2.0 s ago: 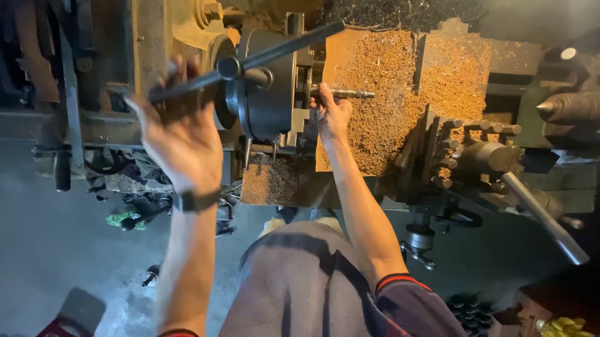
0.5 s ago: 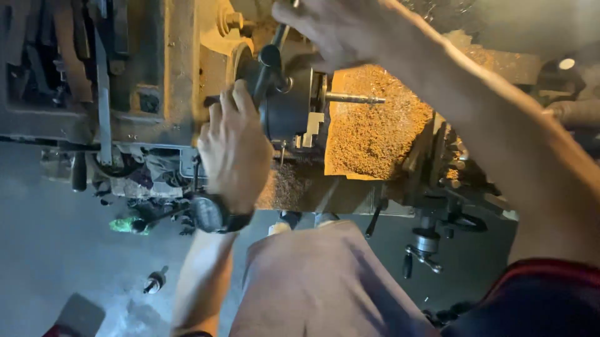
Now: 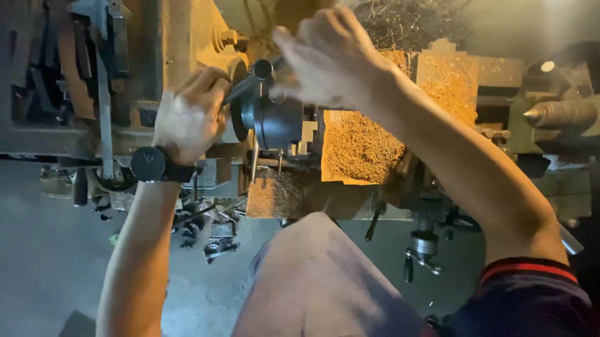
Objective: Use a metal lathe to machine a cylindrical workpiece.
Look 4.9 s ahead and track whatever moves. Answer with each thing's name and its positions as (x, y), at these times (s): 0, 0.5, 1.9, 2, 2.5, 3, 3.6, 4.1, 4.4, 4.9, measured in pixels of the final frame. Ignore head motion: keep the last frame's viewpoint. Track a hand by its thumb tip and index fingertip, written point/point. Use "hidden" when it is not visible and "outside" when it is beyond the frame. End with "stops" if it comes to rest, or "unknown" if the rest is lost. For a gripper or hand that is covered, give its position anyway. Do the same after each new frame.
T-handle chuck key: (263, 71) (278, 18) (387, 184) (392, 179) (350, 95) (356, 91) (409, 193) (400, 199) (395, 198) (418, 130)
round lathe chuck: (279, 108) (279, 108) (279, 108) (279, 108) (279, 108) (279, 108) (279, 108) (279, 108) (289, 104) (284, 96)
small black switch lever: (197, 183) (197, 183) (197, 183) (197, 183) (187, 177) (184, 177) (191, 181) stops
left hand: (220, 98)/(225, 88) (162, 61)/(165, 54) (303, 180)/(296, 161) (271, 180)/(263, 169) (185, 183)/(180, 181) (186, 189)/(180, 186) (198, 189)/(184, 179) (262, 173)/(256, 157) (298, 127)/(281, 94) (305, 112)/(299, 74)
right hand: (273, 99)/(296, 54) (277, 38)/(278, 31) (377, 176)/(375, 175) (383, 168)/(381, 169) (343, 89)/(348, 87) (346, 85)/(351, 87) (399, 181)/(394, 180) (388, 187)/(385, 185) (384, 186)/(383, 186) (405, 117)/(408, 129)

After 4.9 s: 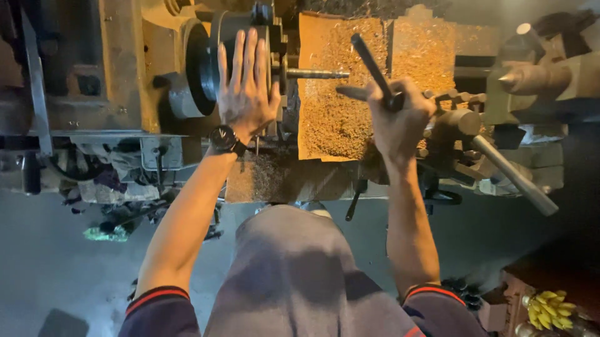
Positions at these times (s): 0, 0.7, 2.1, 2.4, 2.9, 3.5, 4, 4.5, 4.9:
T-handle chuck key: (391, 99) (359, 27) (368, 25) (367, 129) (362, 171) (359, 172) (366, 169) stops
small black switch lever: (159, 168) (159, 168) (159, 168) (159, 168) (157, 164) (164, 156) (161, 164) stops
left hand: (271, 85)/(259, 41) (324, 118)/(324, 104) (323, 85)/(323, 84) (293, 149)/(296, 149) (180, 162)/(171, 164) (184, 164)/(158, 156) (271, 179)/(268, 164) (309, 175)/(308, 159) (302, 167)/(303, 154)
right hand: (377, 85)/(381, 99) (359, 23)/(363, 29) (357, 21)/(361, 26) (346, 113)/(356, 128) (345, 157)/(353, 171) (344, 160)/(347, 172) (351, 157)/(352, 163) stops

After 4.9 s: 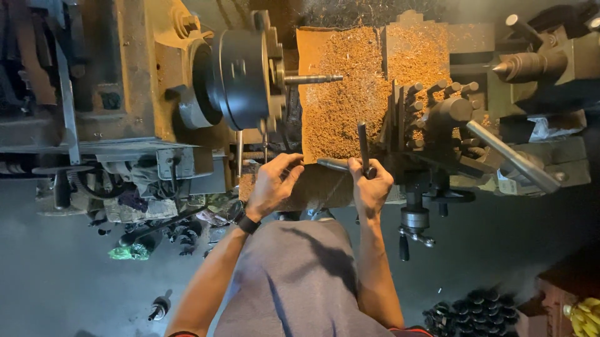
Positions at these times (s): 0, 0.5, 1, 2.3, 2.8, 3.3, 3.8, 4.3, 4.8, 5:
T-handle chuck key: (367, 169) (371, 99) (331, 46) (353, 153) (361, 159) (360, 160) (361, 158) (264, 27) outside outside
small black switch lever: (173, 175) (173, 175) (173, 175) (159, 182) (167, 169) stops
left hand: (303, 169)/(303, 156) (312, 129)/(319, 130) (315, 87)/(316, 85) (181, 178)/(175, 181) (177, 182)/(163, 167) (266, 176)/(263, 160) (278, 167)/(276, 153) (238, 130)/(235, 121) (159, 134)/(144, 115) (163, 52)/outside
right hand: (353, 159)/(353, 165) (358, 85)/(366, 100) (324, 43)/(334, 47) (334, 144)/(340, 154) (346, 147)/(348, 158) (346, 148)/(347, 156) (346, 146)/(347, 151) (256, 43)/(226, 36) outside outside

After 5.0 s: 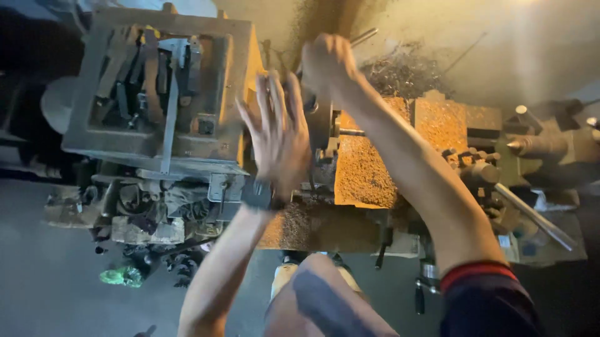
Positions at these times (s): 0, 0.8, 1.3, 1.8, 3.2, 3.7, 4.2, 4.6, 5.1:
T-handle chuck key: (323, 58) (303, 109) (289, 236) (257, 233) (275, 188) stops
thick hollow metal cylinder: hidden hidden hidden hidden (413, 306) (341, 276) (347, 274) (350, 275) (351, 274)
small black switch lever: (223, 197) (223, 197) (223, 197) (223, 197) (223, 197) (209, 192) (211, 188) (210, 186) (199, 199)
left hand: (296, 123)/(287, 82) (294, 135)/(285, 75) (299, 239)/(299, 238) (291, 221)/(286, 221) (246, 218)/(232, 216) (226, 189)/(214, 190) (227, 194)/(207, 187) (214, 202)/(206, 186) (299, 236)/(300, 227)
right hand: (311, 69)/(315, 61) (331, 118)/(364, 105) (389, 295)/(387, 294) outside (408, 307)/(406, 302) (323, 274)/(326, 266) (333, 266)/(339, 262) (335, 266)/(341, 262) (337, 263)/(343, 262)

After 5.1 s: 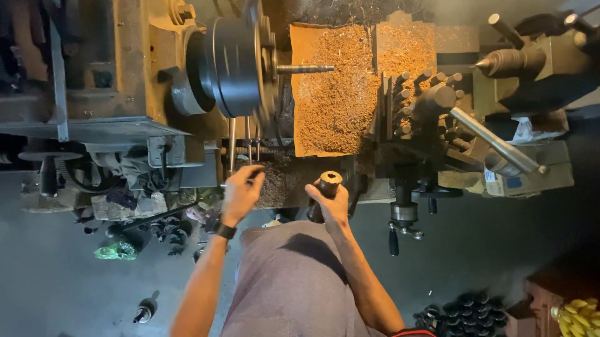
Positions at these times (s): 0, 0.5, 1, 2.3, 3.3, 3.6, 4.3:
round lathe chuck: (240, 67) (240, 67) (240, 67) (240, 67) (242, 88) (207, 81) (207, 81)
thick hollow metal cylinder: (325, 194) (327, 194) (328, 192) (307, 121) (162, 20) (245, 156) (274, 201)
small black switch lever: (164, 162) (164, 162) (164, 162) (164, 162) (164, 162) (164, 162) (155, 175)
left hand: (262, 174)/(261, 166) (289, 172)/(289, 163) (261, 150)/(263, 142) (203, 138)/(214, 139) (213, 118)/(227, 105) (220, 161)/(232, 158) (165, 181)/(153, 183)
right hand: (308, 188)/(315, 186) (310, 189)/(318, 186) (311, 188)/(318, 185) (284, 122)/(292, 111) (145, 31)/(142, 22) (229, 154)/(232, 146) (255, 200)/(262, 196)

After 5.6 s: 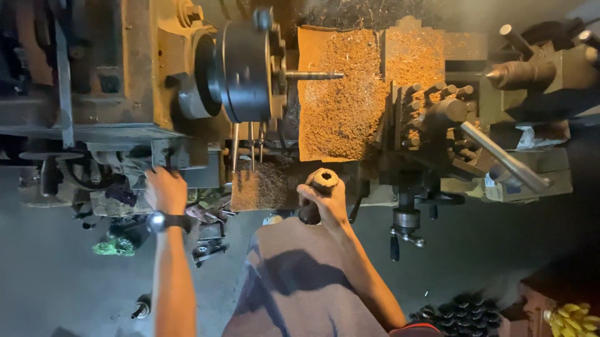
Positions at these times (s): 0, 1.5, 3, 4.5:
slim steel shaft workpiece: (315, 76) (315, 76) (322, 84) (337, 69)
thick hollow metal cylinder: (318, 194) (334, 185) (322, 128) (335, 182)
small black switch lever: (170, 162) (167, 170) (167, 170) (183, 156)
left hand: (176, 169)/(161, 172) (302, 170)/(304, 165) (309, 78)/(309, 79) (196, 167)/(174, 168)
right hand: (300, 188)/(308, 185) (330, 171)/(330, 173) (311, 126)/(314, 117) (325, 168)/(326, 171)

